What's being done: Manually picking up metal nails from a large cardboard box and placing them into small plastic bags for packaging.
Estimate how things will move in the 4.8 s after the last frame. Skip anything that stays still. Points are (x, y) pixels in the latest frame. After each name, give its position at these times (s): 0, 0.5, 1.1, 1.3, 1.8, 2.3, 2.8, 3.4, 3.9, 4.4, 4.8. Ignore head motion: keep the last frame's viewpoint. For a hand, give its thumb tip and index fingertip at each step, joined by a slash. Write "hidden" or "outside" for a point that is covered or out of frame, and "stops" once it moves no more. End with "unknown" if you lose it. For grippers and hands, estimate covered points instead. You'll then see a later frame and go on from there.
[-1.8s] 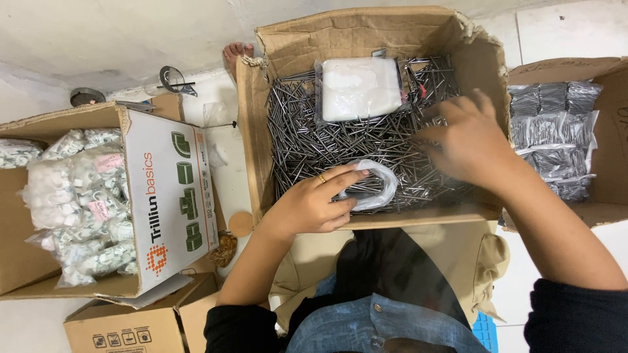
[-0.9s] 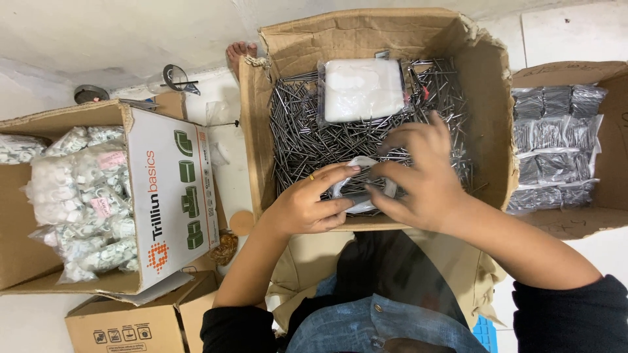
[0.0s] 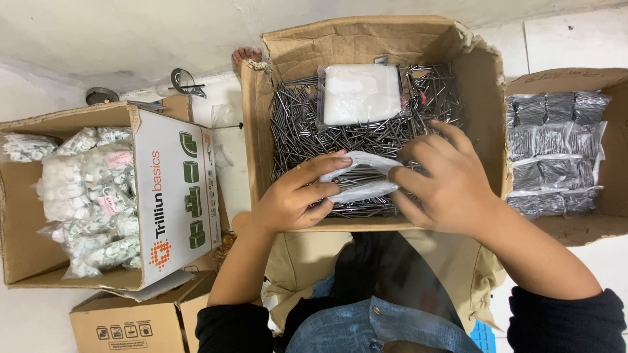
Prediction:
small clear plastic bag: (361, 176) (363, 178) (359, 182) (378, 201) (379, 209) (387, 208) (382, 207) (385, 210) (377, 209) (383, 208) (386, 208)
left hand: (335, 200)/(338, 193) (334, 196)/(340, 194) (336, 205)/(343, 203) (353, 221)/(357, 218) (359, 222)/(358, 220) (362, 218)/(359, 219) (358, 217)/(359, 222) (360, 220)/(357, 220) (362, 220)/(359, 219) (366, 218)/(363, 220) (359, 221)/(362, 224)
right hand: (391, 184)/(394, 176) (418, 183)/(412, 169) (425, 167)/(424, 160) (449, 153)/(454, 145) (385, 218)/(379, 207) (453, 157)/(450, 148) (449, 167)/(451, 165) (458, 159)/(454, 153) (388, 203)/(391, 195) (405, 209)/(409, 200) (431, 143)/(433, 134)

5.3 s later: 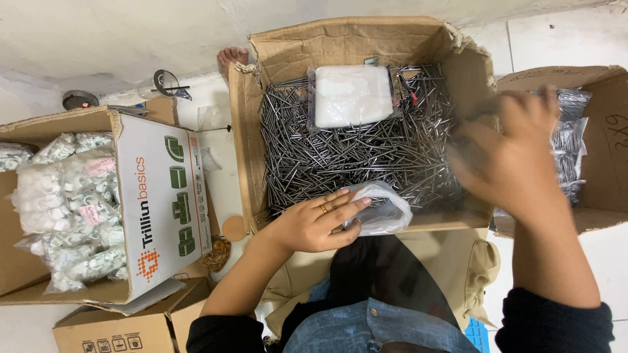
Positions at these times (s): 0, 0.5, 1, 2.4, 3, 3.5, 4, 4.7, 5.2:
right hand: (455, 144)/(460, 136) (383, 202)/(386, 194) (435, 150)/(449, 142) (458, 186)/(459, 170) (456, 175)/(459, 167) (391, 207)/(382, 191) (446, 149)/(443, 142) (434, 158)/(437, 145) (389, 225)/(383, 216)

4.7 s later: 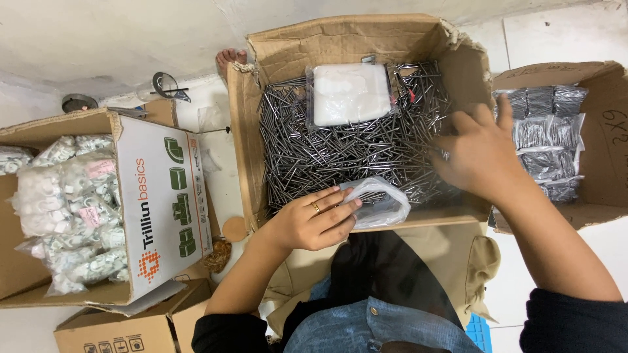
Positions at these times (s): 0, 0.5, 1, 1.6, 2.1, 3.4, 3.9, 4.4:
right hand: (434, 154)/(436, 142) (390, 221)/(384, 212) (418, 190)/(416, 181) (452, 154)/(470, 146) (398, 213)/(392, 203) (460, 182)/(469, 175) (400, 213)/(395, 192) (439, 143)/(437, 127)

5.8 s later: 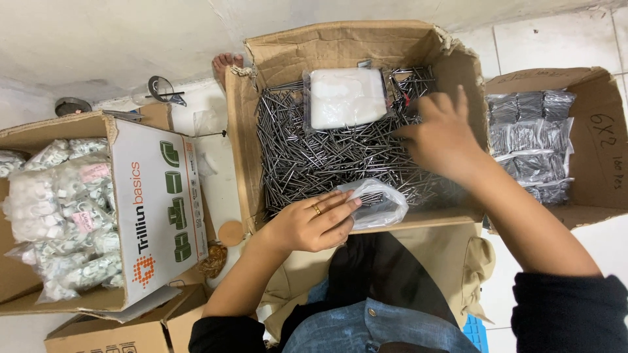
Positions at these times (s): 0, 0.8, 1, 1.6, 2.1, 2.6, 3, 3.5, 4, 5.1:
right hand: (406, 143)/(403, 137) (442, 198)/(449, 188) (386, 210)/(383, 195) (363, 128)/(359, 120) (454, 149)/(454, 130) (392, 205)/(390, 190) (440, 166)/(432, 155) (429, 143)/(435, 134) (396, 201)/(390, 186) (401, 143)/(406, 134)

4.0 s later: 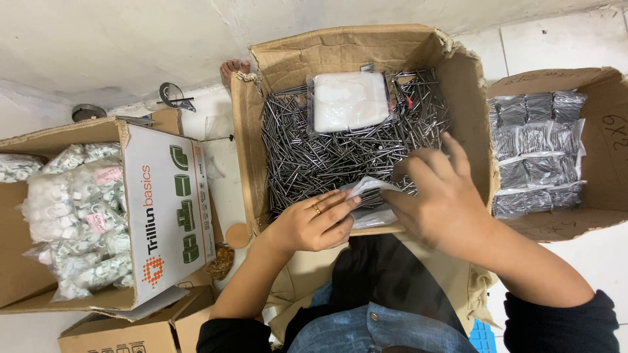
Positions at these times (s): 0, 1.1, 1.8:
right hand: (394, 204)/(388, 189) (401, 146)/(406, 137) (396, 216)/(395, 204)

